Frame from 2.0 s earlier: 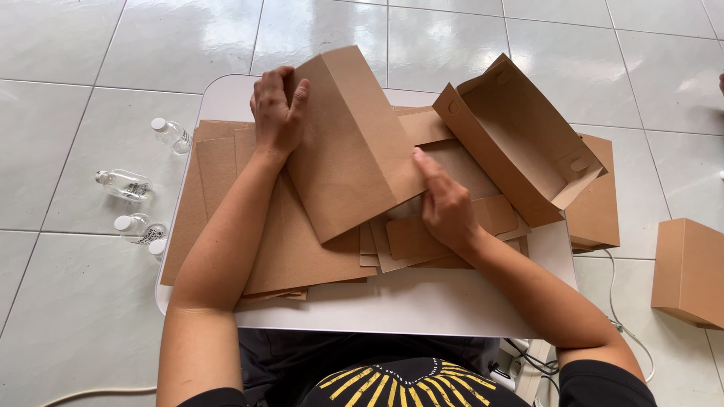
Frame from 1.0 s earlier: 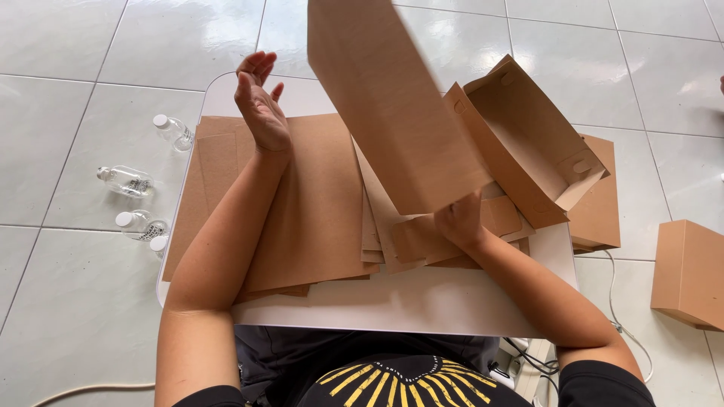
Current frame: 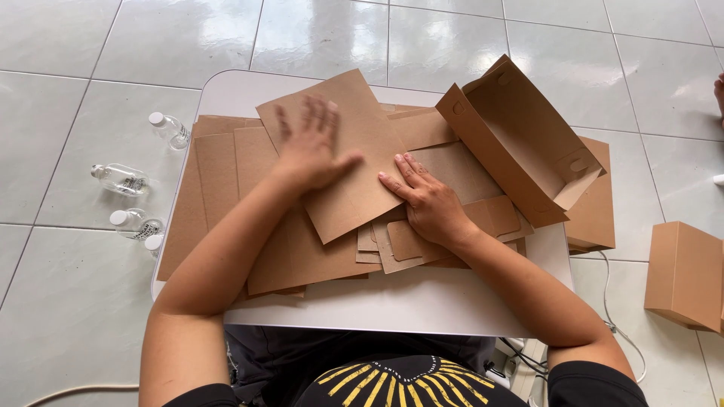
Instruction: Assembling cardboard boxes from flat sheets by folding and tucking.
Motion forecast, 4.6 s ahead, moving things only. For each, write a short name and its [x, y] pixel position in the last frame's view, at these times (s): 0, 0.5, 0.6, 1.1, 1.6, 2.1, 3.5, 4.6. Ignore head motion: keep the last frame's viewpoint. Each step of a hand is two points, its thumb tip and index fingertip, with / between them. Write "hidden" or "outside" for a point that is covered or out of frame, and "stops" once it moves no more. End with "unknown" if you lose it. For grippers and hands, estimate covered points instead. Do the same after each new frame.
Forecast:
brown cardboard box sleeve: [337, 154] [337, 155] [337, 154] [352, 141] [331, 142] [328, 164] [334, 162] [340, 111]
left hand: [364, 150]/[334, 108] [344, 135]/[326, 99] [324, 114]/[295, 85] [282, 74]/[279, 89] [261, 82]/[261, 72] [369, 152]/[348, 115] [327, 114]/[298, 88] [251, 45]/[256, 73]
right hand: [411, 195]/[380, 176] [408, 196]/[379, 177] [410, 195]/[379, 177] [426, 179]/[455, 146] [414, 190]/[392, 164] [408, 193]/[375, 178] [410, 195]/[386, 173] [387, 240]/[432, 157]

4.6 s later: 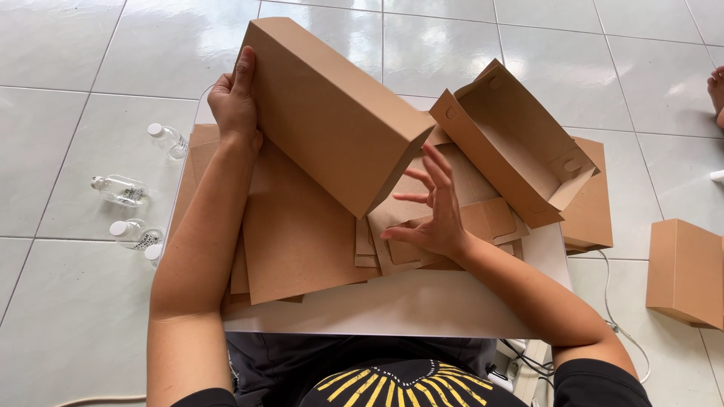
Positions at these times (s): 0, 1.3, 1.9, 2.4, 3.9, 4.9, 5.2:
brown cardboard box sleeve: [334, 115] [318, 102] [266, 86] [261, 87] [282, 93] [303, 94] [303, 94]
open cardboard box tray: [514, 144] [514, 144] [521, 136] [472, 127] [469, 143] [485, 154] [484, 151]
left hand: [243, 54]/[250, 81] [278, 126]/[298, 96] [252, 107]/[292, 87] [254, 110]/[289, 89] [277, 122]/[302, 95] [301, 126]/[320, 108] [306, 129]/[323, 111]
right hand: [383, 241]/[424, 158] [419, 198]/[428, 208] [491, 166]/[501, 138] [484, 171]/[481, 158] [431, 185]/[437, 158] [424, 164]/[416, 148] [419, 166]/[412, 153]

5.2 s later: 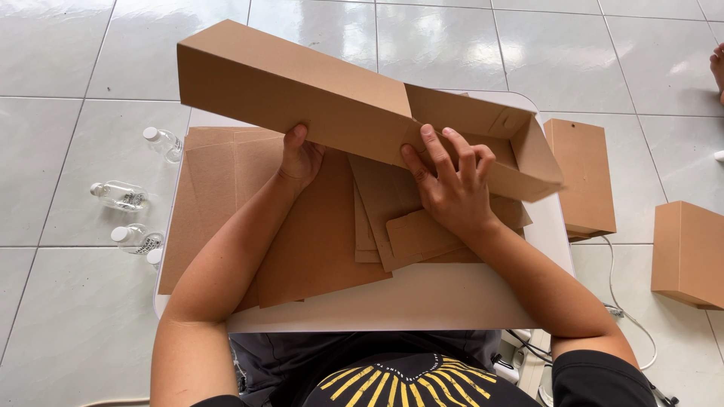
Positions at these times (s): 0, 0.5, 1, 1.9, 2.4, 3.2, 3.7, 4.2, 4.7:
brown cardboard box sleeve: [294, 90] [303, 95] [273, 89] [260, 91] [298, 103] [357, 128] [359, 134] [351, 125] [321, 108]
open cardboard box tray: [475, 141] [470, 138] [459, 113] [459, 115] [442, 128] [472, 147] [453, 137] [433, 127] [413, 116]
left hand: [299, 126]/[315, 107] [323, 148]/[322, 127] [296, 134]/[301, 120] [289, 145]/[294, 121] [336, 175]/[341, 148] [369, 206]/[371, 164] [365, 200]/[366, 161] [356, 187]/[358, 155] [299, 131]/[345, 112]
right hand: [411, 159]/[404, 146] [406, 171]/[430, 146] [521, 166]/[577, 98] [588, 111]/[528, 94] [546, 123]/[491, 103] [522, 149]/[471, 125] [515, 154]/[460, 127] [515, 161]/[454, 128] [481, 149]/[449, 117]

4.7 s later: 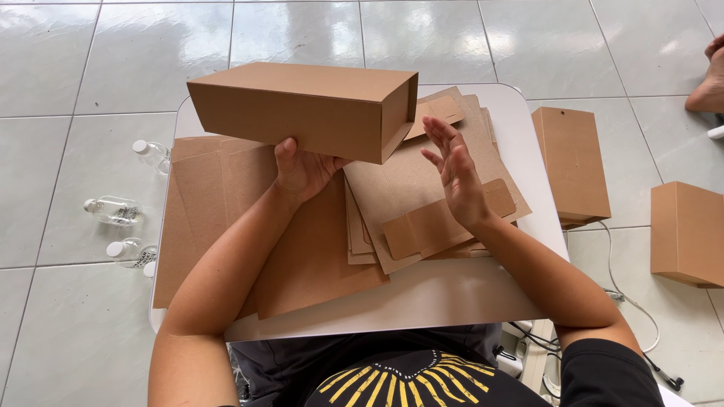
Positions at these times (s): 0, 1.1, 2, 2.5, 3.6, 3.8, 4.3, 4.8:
brown cardboard box sleeve: [305, 111] [319, 114] [442, 110] [437, 112] [425, 91] [427, 91] [414, 85] [363, 107]
open cardboard box tray: [396, 115] hidden [393, 147] [400, 145] [357, 96] [355, 96] [384, 114] [418, 134]
left hand: [284, 135]/[331, 114] [337, 167]/[340, 138] [356, 142]/[361, 122] [352, 139]/[360, 121] [352, 144]/[321, 94] [350, 143]/[322, 97] [321, 126]/[318, 101] [260, 100]/[293, 105]
right hand: [466, 145]/[433, 114] [424, 170]/[420, 153] [528, 94]/[525, 95] [513, 101]/[512, 100] [518, 97]/[515, 101] [524, 96]/[518, 101] [517, 102]/[508, 105] [389, 234]/[382, 192]

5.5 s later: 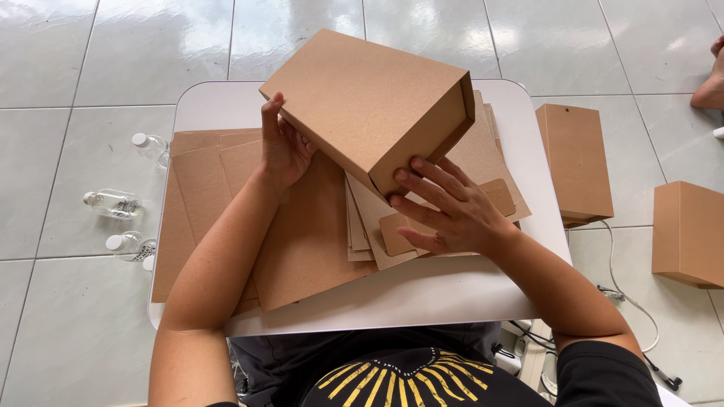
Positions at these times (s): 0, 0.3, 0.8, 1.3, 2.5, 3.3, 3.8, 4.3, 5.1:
brown cardboard box sleeve: [369, 109] [368, 108] [370, 108] [383, 127] [523, 82] [513, 106] [503, 112] [503, 117] [578, 144]
flat cardboard tray blank with flaps: [428, 187] [428, 187] [428, 187] [428, 187] [428, 187] [428, 187] [428, 187] [428, 187] [410, 166]
left hand: [272, 95]/[302, 112] [274, 95]/[302, 109] [276, 92]/[305, 105] [308, 118]/[299, 109] [479, 153]/[467, 110] [479, 153]/[477, 123] [478, 166]/[469, 139] [483, 160]/[485, 154] [340, 125]/[333, 102]
right hand: [398, 227]/[386, 201] [411, 200]/[411, 164] [436, 176]/[464, 118] [529, 124]/[485, 91] [592, 120]/[566, 99] [559, 139]/[550, 124] [547, 138]/[541, 126] [558, 129]/[557, 125] [412, 210]/[408, 171]

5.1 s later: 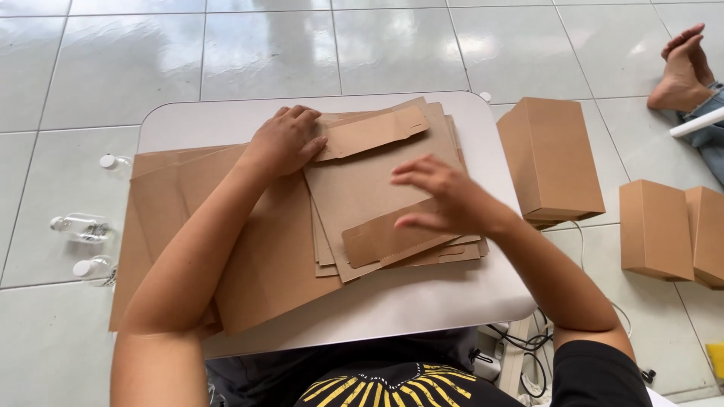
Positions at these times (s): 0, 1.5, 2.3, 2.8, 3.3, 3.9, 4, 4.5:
flat cardboard tray blank with flaps: [387, 187] [386, 140] [385, 138] [386, 136] [386, 136] [389, 136] stops
left hand: [323, 138]/[315, 114] [325, 170]/[316, 156] [354, 205]/[371, 181] [352, 209]/[371, 179] [350, 209]/[358, 179] [365, 220]/[368, 179] [364, 216]/[359, 175] [361, 233]/[377, 169]
right hand: [396, 224]/[391, 185] [449, 186]/[446, 171] [439, 170]/[445, 160] [382, 239]/[368, 176] [393, 226]/[429, 161] [398, 223]/[446, 166] stops

